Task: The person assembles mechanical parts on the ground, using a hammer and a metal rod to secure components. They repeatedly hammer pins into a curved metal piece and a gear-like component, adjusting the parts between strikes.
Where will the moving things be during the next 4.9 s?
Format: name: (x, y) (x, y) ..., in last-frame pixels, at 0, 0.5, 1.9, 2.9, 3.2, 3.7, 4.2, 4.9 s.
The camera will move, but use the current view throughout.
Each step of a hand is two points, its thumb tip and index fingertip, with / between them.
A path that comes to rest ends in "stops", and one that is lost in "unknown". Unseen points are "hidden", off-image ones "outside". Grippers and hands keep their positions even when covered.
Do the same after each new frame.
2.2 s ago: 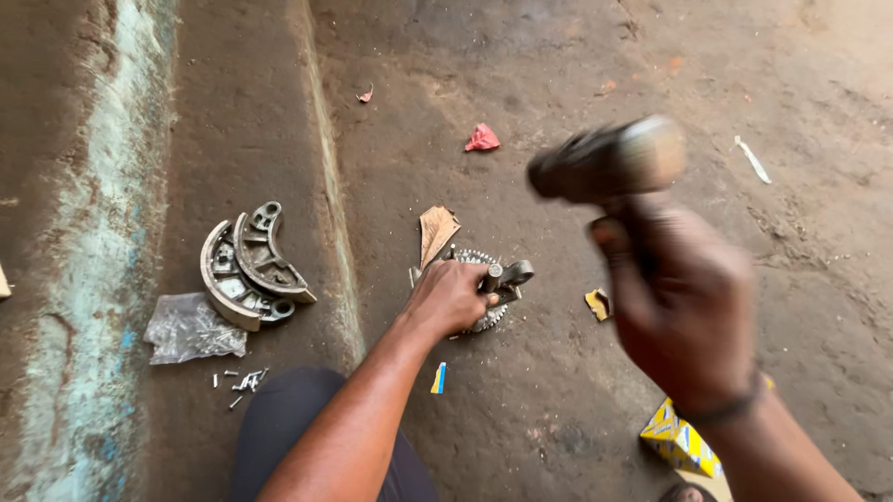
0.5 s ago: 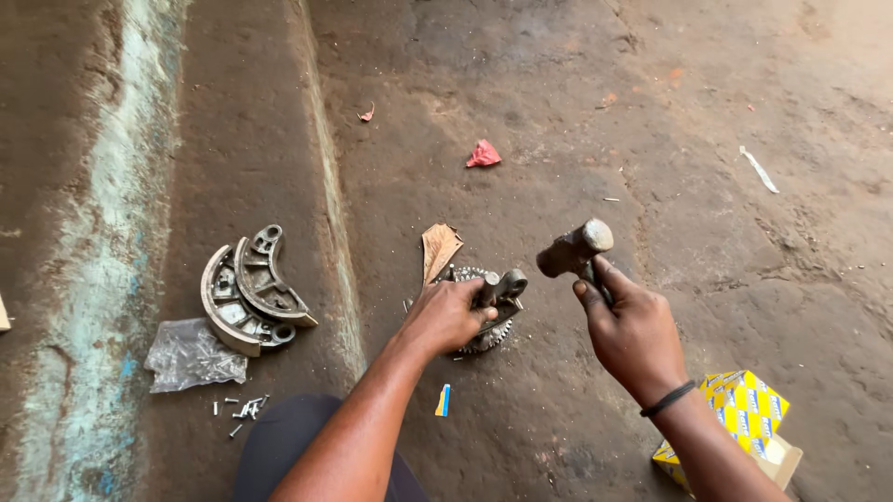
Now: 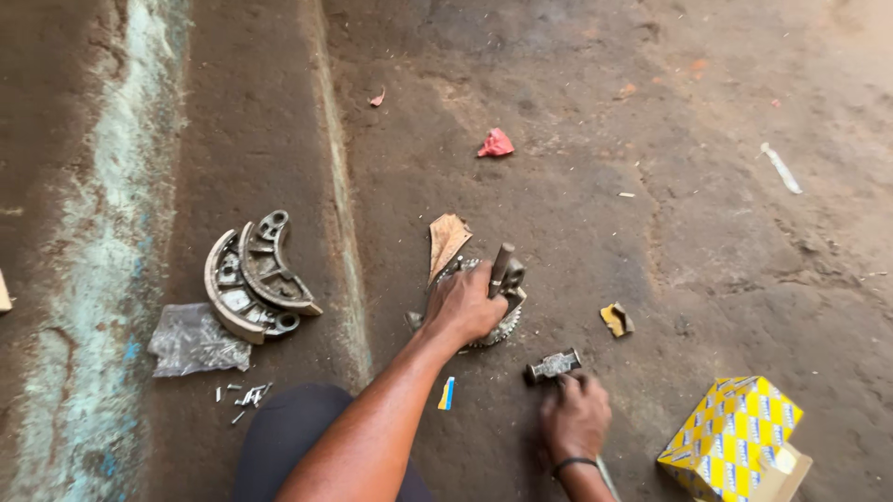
steel hammer: (564, 383) (542, 355) stops
metal punch rod: (498, 271) (455, 259) (457, 260) (462, 258) (464, 258) (459, 255) (459, 251) (466, 246)
curved brake shoe with beige lining: (508, 294) (485, 295) (480, 304) (485, 306) (488, 307) (487, 295) (484, 293) (492, 290)
left hand: (500, 294)/(488, 277) (469, 261)/(470, 260) (471, 264)/(472, 260) (479, 264)/(472, 263) (485, 263)/(480, 263) (481, 241)/(488, 241) (477, 238)/(483, 240) (491, 245)/(489, 243)
right hand: (553, 386)/(557, 378) (479, 382)/(459, 348) (506, 275)/(505, 268) (499, 286)/(519, 260) (505, 280)/(520, 264) (513, 270)/(510, 260) (503, 269)/(505, 265) (512, 264)/(511, 289)

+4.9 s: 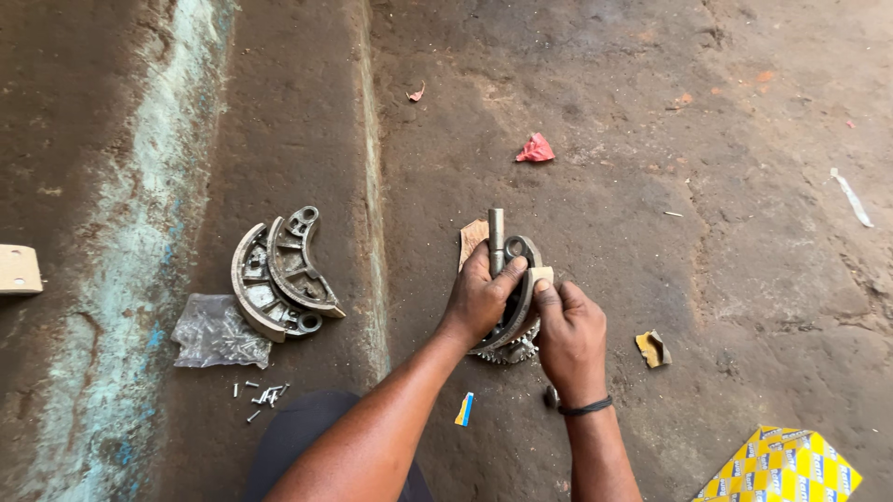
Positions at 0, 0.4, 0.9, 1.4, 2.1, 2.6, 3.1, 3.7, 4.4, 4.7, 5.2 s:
metal punch rod: (497, 258) (495, 261) (543, 304) (643, 299) (642, 291) (600, 320) (638, 307) (765, 402) (616, 310) (566, 334) (543, 347)
curved brake shoe with beige lining: (520, 307) (518, 310) (530, 361) (521, 340) (524, 335) (536, 331) (534, 328) (540, 327) (533, 335) (525, 361) (510, 365)
left hand: (523, 260)/(521, 256) (516, 251)/(521, 249) (553, 313)/(566, 324) (543, 300)/(559, 310) (512, 281)/(535, 291) (507, 272)/(543, 278) (509, 264)/(542, 269) (512, 265)/(547, 271) (480, 260)/(536, 265) (472, 275)/(561, 298) (477, 271)/(537, 319)
right hand: (544, 283)/(540, 308) (545, 276)/(540, 303) (569, 279)/(538, 290) (711, 292)/(676, 280) (642, 281)/(647, 265) (604, 311)/(614, 291) (643, 302)/(653, 288) (687, 351)/(693, 337) (598, 284)/(594, 287) (530, 332)/(531, 335) (503, 350)/(509, 358)

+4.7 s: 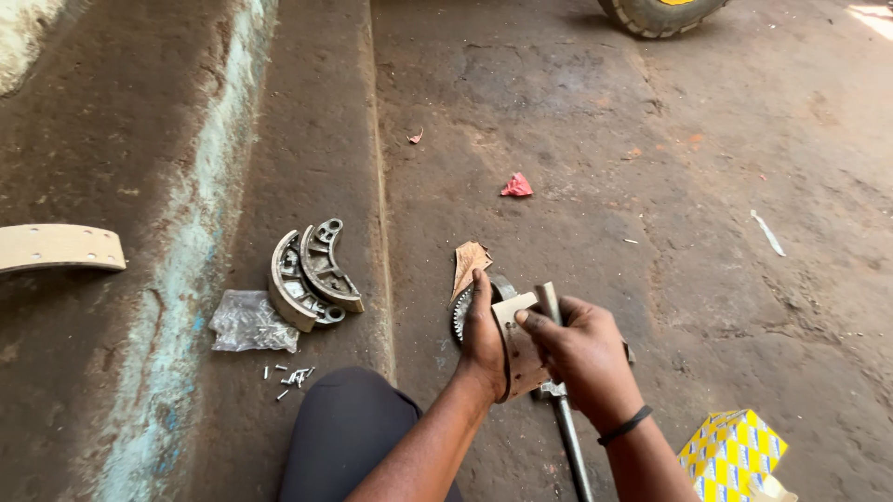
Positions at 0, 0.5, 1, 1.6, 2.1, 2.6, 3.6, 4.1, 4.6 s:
metal punch rod: (553, 318) (534, 330) (547, 326) (544, 303) (549, 304) (565, 299) (619, 308) (569, 298) (561, 325)
curved brake shoe with beige lining: (519, 344) (506, 349) (513, 343) (512, 356) (519, 359) (523, 356) (520, 348) (521, 350) (501, 330)
left hand: (474, 275)/(546, 295) (477, 273)/(527, 313) (470, 280)/(537, 299) (466, 283)/(534, 286) (482, 286)/(543, 293) (483, 279)/(540, 299) (481, 274)/(538, 292) (480, 274)/(553, 290) (445, 257)/(501, 260)
right hand: (523, 316)/(523, 322) (502, 333)/(506, 342) (529, 311)/(529, 316) (529, 314)/(530, 305) (535, 307)/(535, 294) (549, 303)/(553, 292) (597, 304)/(599, 280) (556, 298)/(561, 288) (568, 302)/(544, 283)

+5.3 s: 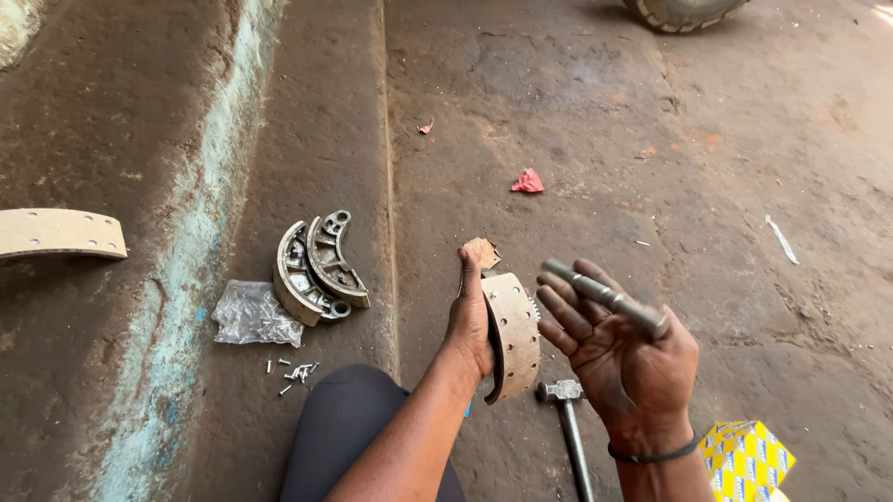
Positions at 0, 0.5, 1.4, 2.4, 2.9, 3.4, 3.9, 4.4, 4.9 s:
metal punch rod: (603, 296) (615, 289) (649, 325) (686, 365) (757, 394) (651, 328) (612, 325) (629, 323) (607, 318)
curved brake shoe with beige lining: (512, 336) (524, 328) (532, 328) (539, 335) (536, 334) (534, 339) (510, 325) stops
left hand: (460, 253)/(508, 273) (500, 260)/(526, 271) (508, 268)/(523, 272) (510, 273)/(553, 294) (508, 270)/(548, 287) (505, 264)/(542, 287) (465, 266)/(493, 268) (463, 267)/(486, 267) (468, 270)/(501, 279)
right hand: (637, 295)/(579, 265) (589, 290)/(581, 285) (595, 317)/(610, 293) (608, 339)/(621, 313) (671, 337)/(677, 317) (615, 315)/(619, 308) (598, 314)/(582, 318) (612, 307)/(592, 315) (579, 317)/(574, 318)

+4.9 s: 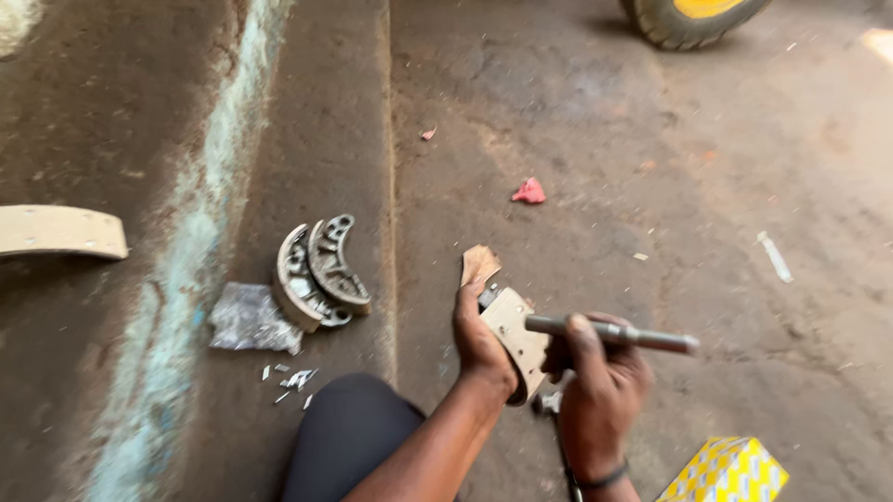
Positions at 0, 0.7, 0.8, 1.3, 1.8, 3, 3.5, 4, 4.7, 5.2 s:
metal punch rod: (610, 333) (746, 395) (566, 338) (598, 331) (524, 333) (561, 345) (560, 355) (562, 334) (520, 476) (499, 485)
curved brake shoe with beige lining: (515, 342) (517, 338) (512, 321) (518, 335) (516, 316) (520, 340) (521, 338) (517, 328) (512, 336) (520, 320)
left hand: (470, 280)/(502, 290) (474, 283)/(497, 288) (475, 279)/(493, 287) (475, 274)/(494, 273) (482, 272)/(504, 291) (490, 265)/(523, 291) (486, 266)/(518, 294) (485, 249)/(506, 252) (486, 258)/(499, 277) (492, 251)/(507, 293)
right hand: (582, 332)/(576, 332) (552, 338)/(558, 327) (533, 333)/(538, 326) (601, 325)/(578, 332) (508, 336)/(522, 358) (525, 344)/(529, 338) (531, 346)/(533, 343) (532, 335)/(530, 346) (512, 450)/(521, 448) (524, 313)/(527, 356)

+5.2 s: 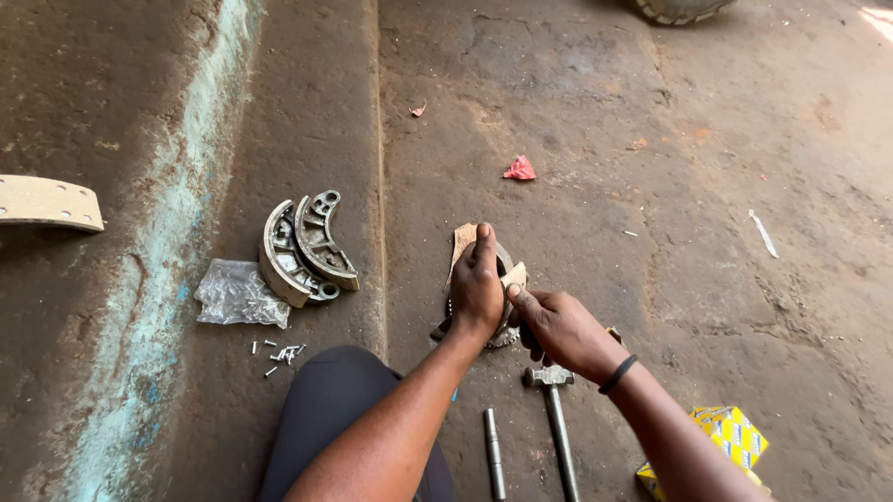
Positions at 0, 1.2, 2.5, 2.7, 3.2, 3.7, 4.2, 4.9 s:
curved brake shoe with beige lining: (509, 294) (544, 337) (547, 320) (545, 332) (536, 354) (536, 367) (538, 359) (554, 350)
left hand: (481, 226)/(497, 268) (520, 256)/(545, 305) (529, 249)/(547, 290) (553, 270)/(555, 296) (559, 288)/(545, 299) (588, 289)/(537, 305) (563, 263)/(552, 307) (540, 268)/(582, 315)
right hand: (512, 287)/(515, 330) (552, 353)/(565, 340) (553, 333)/(558, 328) (573, 318)/(578, 328) (568, 326)/(561, 323) (567, 333)/(546, 328) (575, 321)/(561, 316) (561, 332)/(568, 281)

